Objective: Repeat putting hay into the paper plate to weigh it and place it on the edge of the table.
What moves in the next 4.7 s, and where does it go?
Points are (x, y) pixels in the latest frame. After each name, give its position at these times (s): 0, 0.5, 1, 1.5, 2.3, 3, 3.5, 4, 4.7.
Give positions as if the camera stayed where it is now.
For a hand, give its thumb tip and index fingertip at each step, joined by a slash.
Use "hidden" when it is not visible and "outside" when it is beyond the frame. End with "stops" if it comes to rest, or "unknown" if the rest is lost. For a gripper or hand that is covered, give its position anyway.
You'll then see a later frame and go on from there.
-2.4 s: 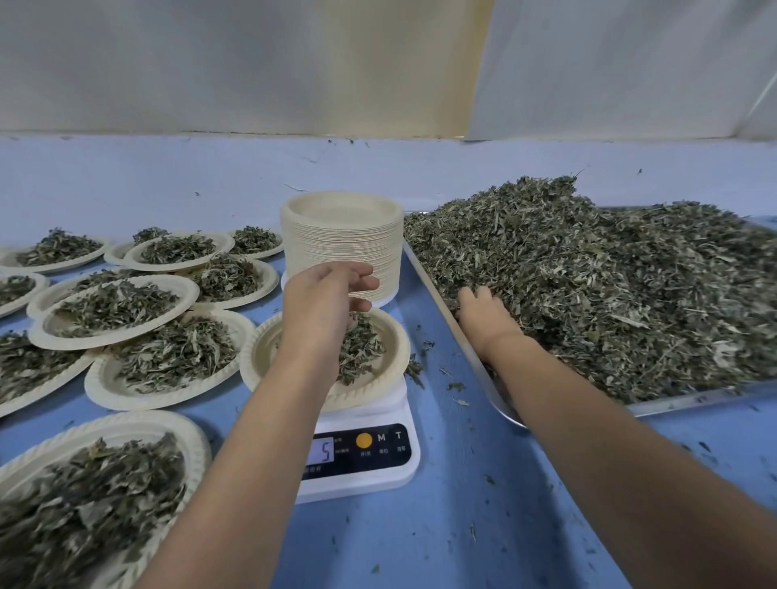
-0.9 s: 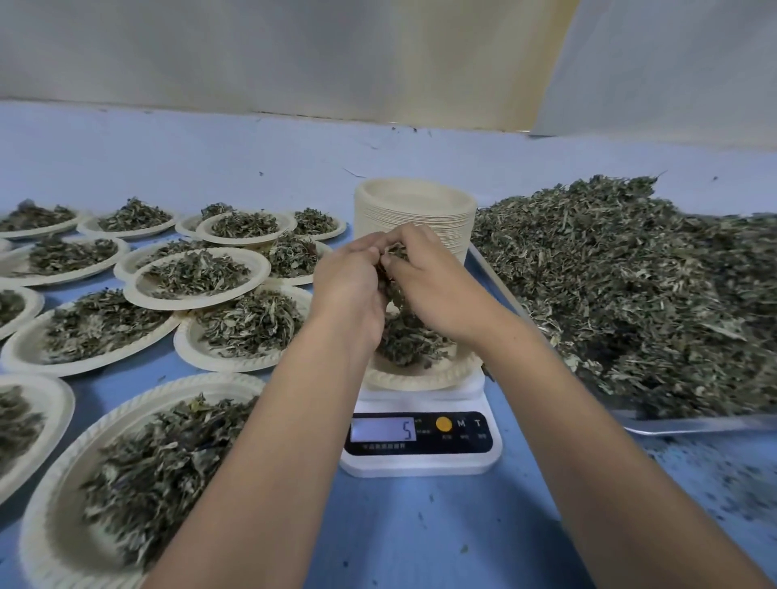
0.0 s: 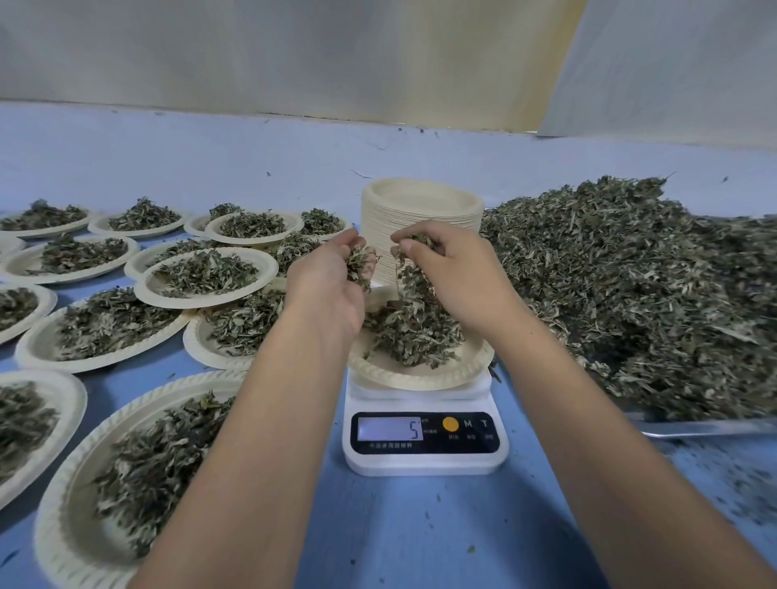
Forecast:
small handful of dried hay: (361, 262) (363, 265) (363, 266) (361, 267) (391, 265) (437, 254) hidden hidden hidden
left hand: (344, 253)/(361, 232) (350, 255)/(364, 231) (351, 257)/(365, 233) (350, 255)/(370, 236) (380, 246)/(392, 230) (426, 222)/(437, 206) (563, 270)/(571, 257) (584, 277)/(595, 279) (398, 238)/(421, 235)
right hand: (406, 237)/(391, 236) (418, 224)/(407, 218) (412, 224)/(400, 223) (415, 218)/(403, 244) (388, 253)/(382, 238) (437, 231)/(427, 220) (576, 265)/(559, 260) (615, 274)/(582, 258) (493, 262)/(479, 281)

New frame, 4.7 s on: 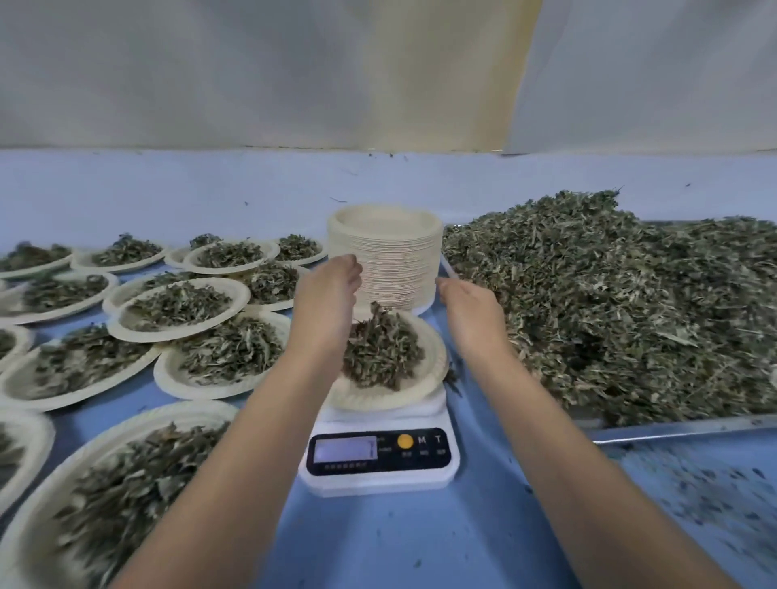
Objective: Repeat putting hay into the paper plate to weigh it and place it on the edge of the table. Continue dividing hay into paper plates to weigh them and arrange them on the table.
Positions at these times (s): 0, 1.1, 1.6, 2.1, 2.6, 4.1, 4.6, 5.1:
beige paper plate: (374, 357) (330, 350) (153, 373) (118, 412) (127, 411) (117, 411) stops
beige paper plate: (386, 222) (386, 222) (386, 222) (386, 222) (386, 222) (374, 211) (337, 242) (368, 337)
left hand: (351, 264)/(373, 260) (252, 338)/(264, 304) (53, 328)/(78, 325) (7, 367)/(44, 354) (1, 349)/(41, 335) (309, 257)/(331, 257) (280, 262)/(281, 275) (282, 300)/(294, 338)
right hand: (446, 282)/(438, 299) (395, 311)/(380, 283) (220, 310)/(208, 289) (175, 349)/(167, 334) (186, 342)/(182, 324) (395, 226)/(374, 205) (341, 259)/(347, 213) (432, 301)/(420, 289)

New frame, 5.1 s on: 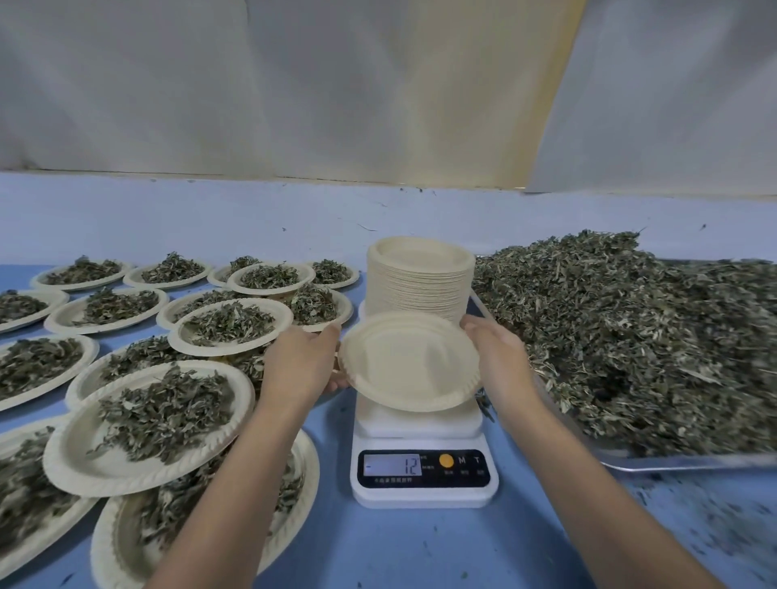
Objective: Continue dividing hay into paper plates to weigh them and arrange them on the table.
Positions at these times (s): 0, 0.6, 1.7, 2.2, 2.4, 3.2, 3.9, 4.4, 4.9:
beige paper plate: (409, 361) (410, 383) (416, 384) stops
large handful of dried hay: hidden hidden hidden hidden hidden hidden (566, 325) (424, 304) (388, 296)
left hand: (333, 323)/(341, 358) (332, 342)/(335, 379) (496, 306)/(524, 317) (490, 298)/(518, 309) (483, 296)/(510, 308) (478, 299)/(506, 308) (458, 309)/(479, 314) (375, 278)/(387, 282) (376, 295)/(392, 294)
right hand: (467, 330)/(455, 318) (476, 340)/(463, 331) (561, 319)/(565, 308) (550, 324)/(550, 299) (544, 338)/(561, 319) (534, 342)/(527, 335) (591, 311)/(576, 291) (436, 271)/(417, 261) (385, 297)/(376, 285)

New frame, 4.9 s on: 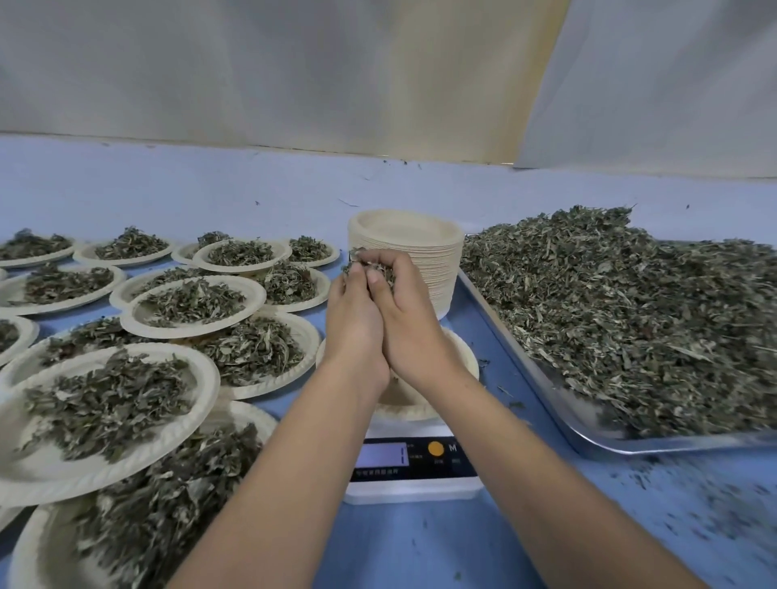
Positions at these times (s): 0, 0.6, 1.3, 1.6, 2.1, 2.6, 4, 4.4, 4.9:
large handful of dried hay: (371, 270) (384, 300) (345, 272) (343, 273) (347, 273) (345, 274) (351, 288) (352, 289) (371, 290)
left hand: (359, 268)/(376, 268) (351, 278)/(357, 267) (324, 255)/(334, 251) (323, 257)/(331, 253) (326, 257)/(334, 252) (324, 258)/(332, 253) (337, 262)/(355, 261) (338, 264)/(357, 263) (362, 268)/(374, 265)
right hand: (369, 270)/(358, 256) (420, 243)/(403, 235) (399, 291)/(371, 292) (390, 297)/(380, 280) (411, 270)/(395, 258) (387, 278)/(373, 302) (400, 265)/(406, 274) (409, 265)/(393, 268) (365, 288)/(369, 268)

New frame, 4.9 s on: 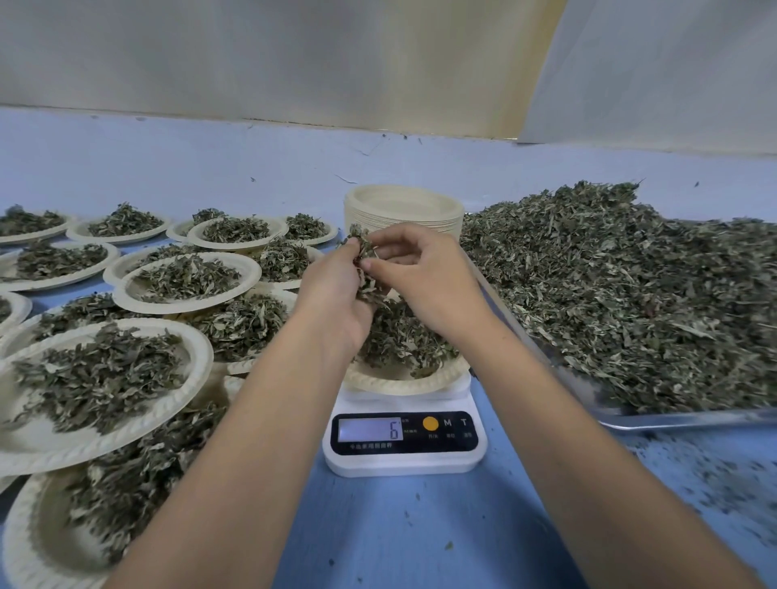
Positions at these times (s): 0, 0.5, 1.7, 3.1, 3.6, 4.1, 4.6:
large handful of dried hay: (367, 265) (338, 259) (367, 262) hidden hidden hidden hidden
left hand: (357, 243)/(371, 240) (322, 241)/(339, 238) (363, 246)/(378, 240) (591, 299)/(606, 309) (569, 327)/(580, 322) (501, 276)/(527, 267) (306, 263)/(321, 241)
right hand: (360, 263)/(364, 241) (396, 239)/(398, 227) (359, 257)/(364, 232) (601, 269)/(588, 283) (588, 285)/(571, 274) (523, 264)/(503, 256) (454, 278)/(436, 261)

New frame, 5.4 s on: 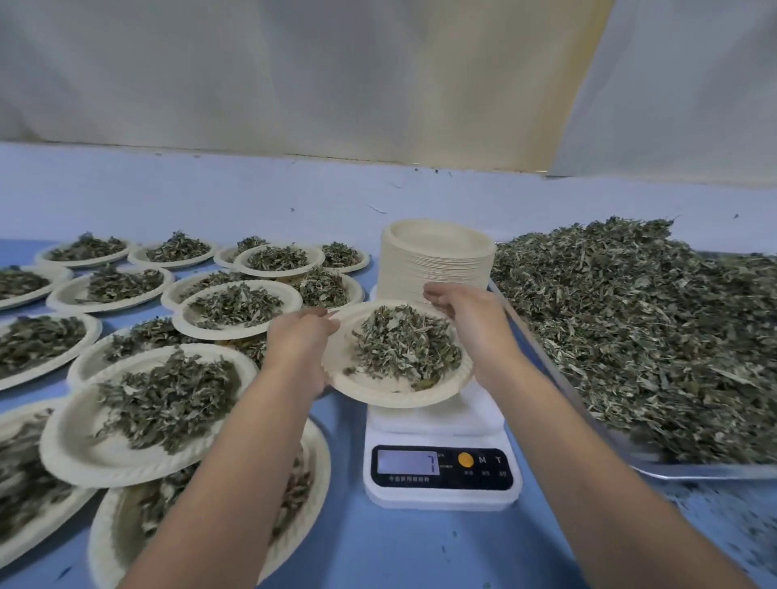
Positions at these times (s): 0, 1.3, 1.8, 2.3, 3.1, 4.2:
beige paper plate: (396, 352) (168, 242) (177, 250) (185, 258) stops
beige paper plate: (438, 239) (438, 239) (438, 239) (438, 239) (438, 239) (422, 235)
left hand: (334, 327)/(329, 310) (137, 258)/(139, 264) unknown
right hand: (443, 296)/(422, 283) (204, 216)/(218, 230) (253, 229)/(248, 232) (250, 225)/(240, 223) (431, 247)/(428, 256) (406, 274)/(394, 255)

